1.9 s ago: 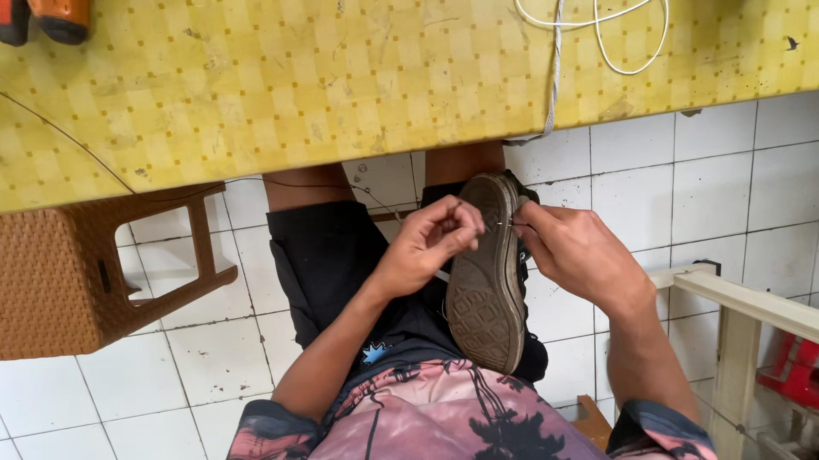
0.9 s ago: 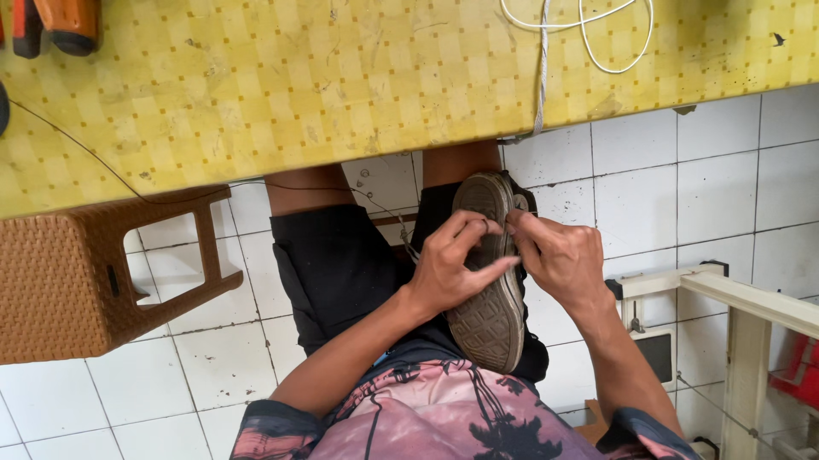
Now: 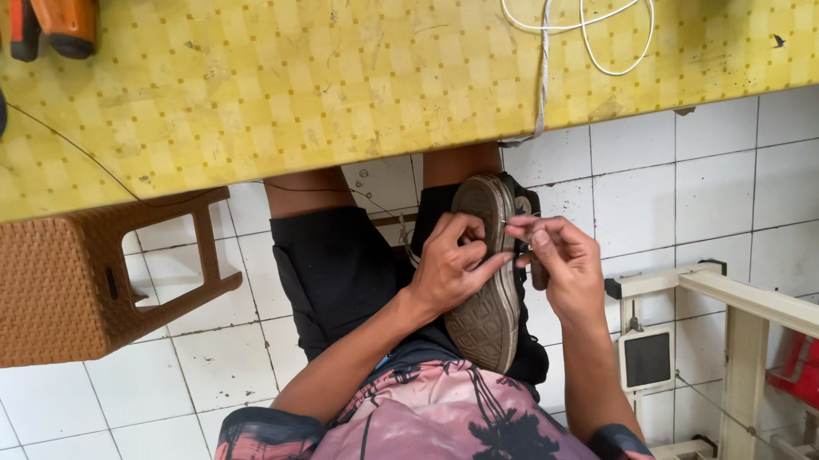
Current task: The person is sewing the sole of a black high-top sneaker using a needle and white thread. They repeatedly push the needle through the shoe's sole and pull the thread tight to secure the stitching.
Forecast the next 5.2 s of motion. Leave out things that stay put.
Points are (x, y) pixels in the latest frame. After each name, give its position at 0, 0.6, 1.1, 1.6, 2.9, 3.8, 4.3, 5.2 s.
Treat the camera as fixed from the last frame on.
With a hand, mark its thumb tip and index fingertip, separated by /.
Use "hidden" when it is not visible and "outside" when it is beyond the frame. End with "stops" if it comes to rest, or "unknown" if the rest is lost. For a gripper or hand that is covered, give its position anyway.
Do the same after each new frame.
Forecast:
brown-handled stitching awl: (539, 266) (574, 262) (551, 264) (571, 258) (544, 306) (570, 305) hidden hidden
white thread: (509, 222) (513, 220) (517, 214) (517, 219) (545, 253) (552, 252) (520, 244) (511, 226)
left hand: (508, 251)/(465, 270) (502, 253)/(456, 267) (492, 246)/(449, 264) (479, 237)/(445, 264) (507, 249)/(471, 270) (511, 266)/(458, 272) (471, 239)/(449, 259) (471, 208)/(444, 234)
right hand: (540, 230)/(535, 245) (533, 258)/(528, 234) (529, 256)/(531, 212) (547, 231)/(573, 196) (562, 282)/(562, 276) (591, 279)/(587, 285) (609, 322)/(617, 300) (478, 248)/(514, 224)

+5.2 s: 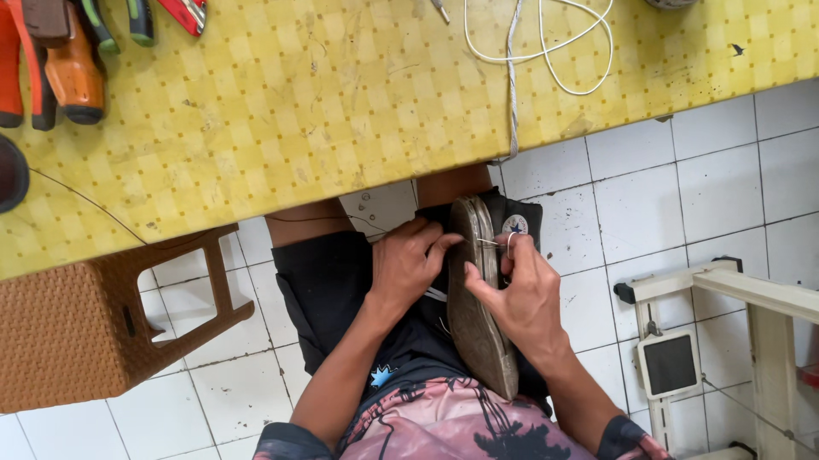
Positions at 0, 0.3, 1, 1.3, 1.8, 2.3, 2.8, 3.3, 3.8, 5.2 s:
brown-handled stitching awl: hidden hidden hidden hidden (512, 289) (593, 250) (524, 283) (521, 276) (519, 273) (515, 262)
white thread: (499, 241) (484, 262) (484, 265) (486, 265) (489, 265) (504, 260) (487, 251) stops
dark brown thread: (346, 217) (320, 220) (341, 218) stops
left hand: (457, 227)/(434, 253) (375, 197)/(382, 219) (468, 262)/(475, 251) (457, 268)/(473, 254) (465, 270)/(464, 242) (482, 267)/(450, 205) stops
right hand: (468, 265)/(501, 239) (464, 269)/(496, 292) (475, 264)/(507, 300) (477, 259)/(505, 296) (476, 271)/(506, 298) (585, 236)/(591, 211) (501, 267)/(489, 266) (499, 260)/(489, 261) (498, 261)/(487, 260) (496, 254)/(474, 246)

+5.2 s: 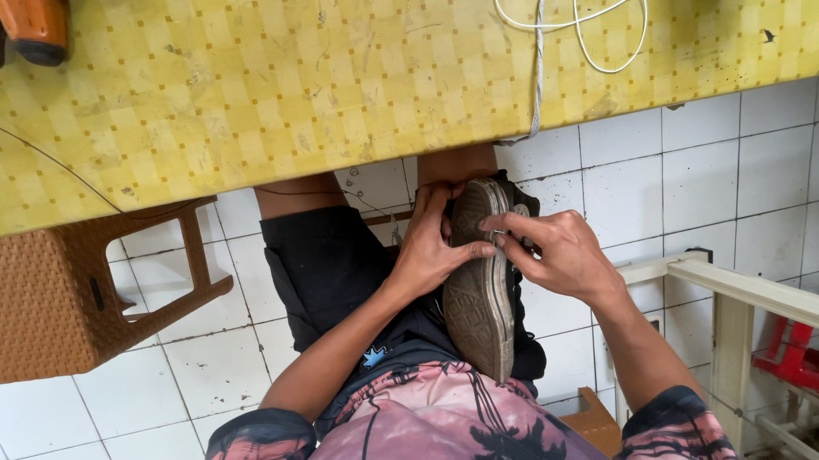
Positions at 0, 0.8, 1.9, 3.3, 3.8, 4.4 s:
black high-top sneaker: (484, 277) (483, 276) (491, 278) (502, 278) stops
brown-handled stitching awl: (525, 245) (520, 240) (511, 236) (539, 286) (552, 288) (557, 270)
white thread: (499, 232) (499, 232) hidden (528, 245) (516, 237) (520, 240)
left hand: (498, 249)/(458, 187) (483, 238)/(451, 182) (490, 242)/(491, 237) (512, 257)/(476, 264) (505, 255)/(468, 249) (504, 258)/(469, 248)
right hand: (505, 236)/(482, 227) (501, 235)/(491, 212) (520, 239)/(518, 249) (536, 247)/(530, 258) (533, 238)/(521, 252) (526, 246)/(520, 242)

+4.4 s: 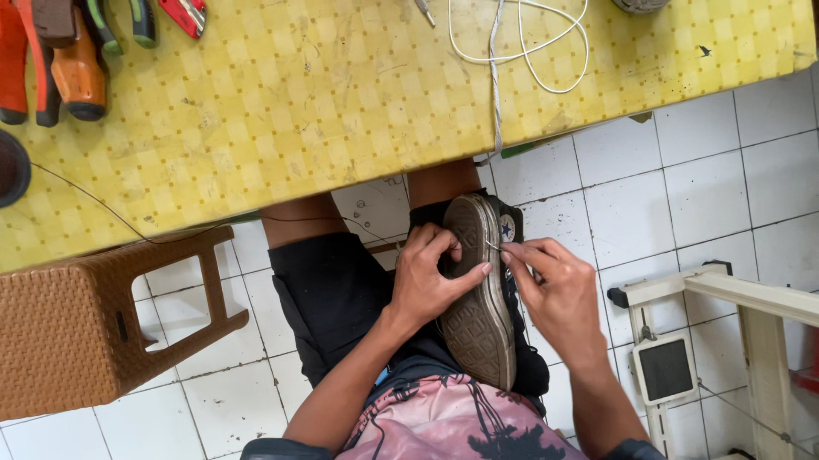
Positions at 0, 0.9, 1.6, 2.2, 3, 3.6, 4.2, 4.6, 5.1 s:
brown-handled stitching awl: (536, 276) hidden hidden hidden hidden hidden (574, 289) (529, 291) (524, 276)
white thread: (496, 248) (500, 258) (482, 269) (472, 255) hidden hidden (504, 250) (500, 245) (500, 245)
dark brown thread: (339, 218) (337, 217) (339, 216) (314, 218) (340, 215) stops
left hand: (486, 267)/(454, 260) (464, 263)/(429, 270) (456, 236)/(438, 263) (377, 198)/(364, 228) (458, 256)/(459, 253) (460, 251)/(457, 254) (478, 276)/(453, 231) (484, 267)/(453, 197) (481, 271)/(448, 208)
right hand: (505, 255)/(500, 252) (584, 318)/(590, 317) (490, 295)/(514, 321) (461, 274)/(482, 260) (464, 267)/(494, 294) (463, 267)/(488, 286) (576, 250)/(560, 235) (507, 282)/(492, 255) (501, 266)/(489, 259)

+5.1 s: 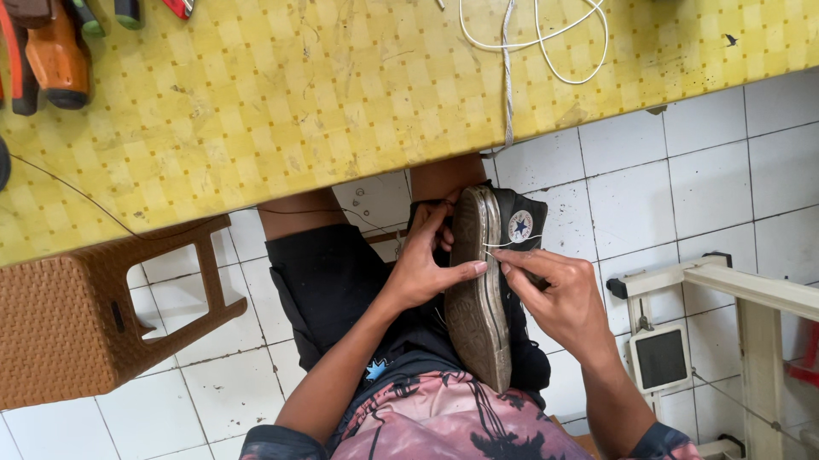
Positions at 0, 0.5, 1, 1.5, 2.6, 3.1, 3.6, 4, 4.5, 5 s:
brown-handled stitching awl: (530, 276) (525, 271) (518, 259) (520, 256) (508, 249) (503, 250) (504, 255) (538, 265) (533, 291) (556, 277)
left hand: (484, 269)/(450, 203) (487, 267)/(454, 198) (491, 267)/(452, 195) (488, 255)/(454, 202) (476, 263)/(475, 265) (479, 263)/(482, 267) (501, 278)/(480, 268) (488, 268)/(467, 262) (498, 272)/(457, 284) (497, 268)/(458, 279)
right hand: (506, 266)/(493, 258) (506, 260)/(493, 258) (502, 254)/(503, 258) (505, 252)/(481, 242) (515, 255)/(517, 257) (508, 252)/(512, 258) (505, 255)/(500, 256) (553, 272)/(540, 271) (529, 251)/(523, 262) (532, 283)/(518, 238)

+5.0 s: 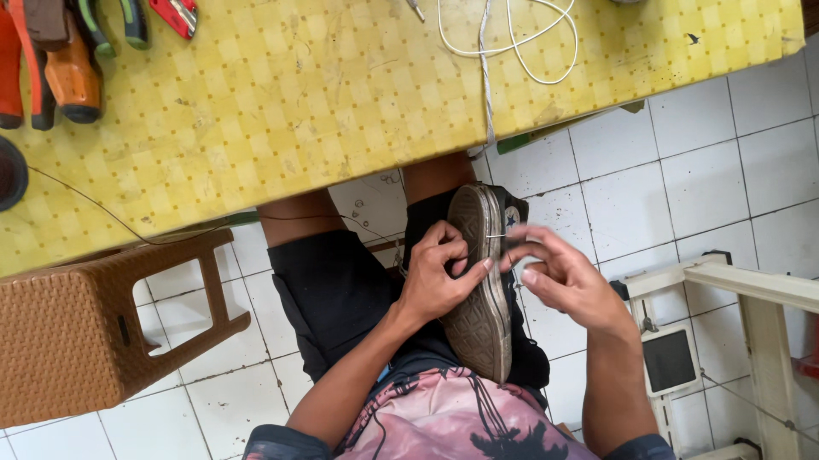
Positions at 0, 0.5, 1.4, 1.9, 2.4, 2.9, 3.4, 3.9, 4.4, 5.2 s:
brown-handled stitching awl: (545, 268) hidden hidden hidden hidden hidden hidden hidden (548, 287) (513, 281)
white thread: (498, 236) (489, 237) (494, 256) (480, 260) (480, 256) (472, 260) (476, 261) (479, 262) (491, 240) (485, 250)
left hand: (489, 262)/(452, 275) (482, 267)/(443, 275) (455, 244)/(433, 270) (459, 241)/(440, 265) (393, 198)/(384, 227) (431, 244)/(438, 235) (462, 255)/(463, 252) (463, 257)/(464, 251) (475, 266)/(448, 241) (477, 264)/(456, 253)
right hand: (522, 274)/(508, 233) (497, 235)/(493, 234) (588, 293)/(582, 269) (490, 285)/(500, 305) (459, 271)/(488, 274) (455, 267)/(490, 294) (459, 270)/(497, 298) (462, 274)/(496, 293) (565, 238)/(573, 238) (492, 266)/(482, 260)

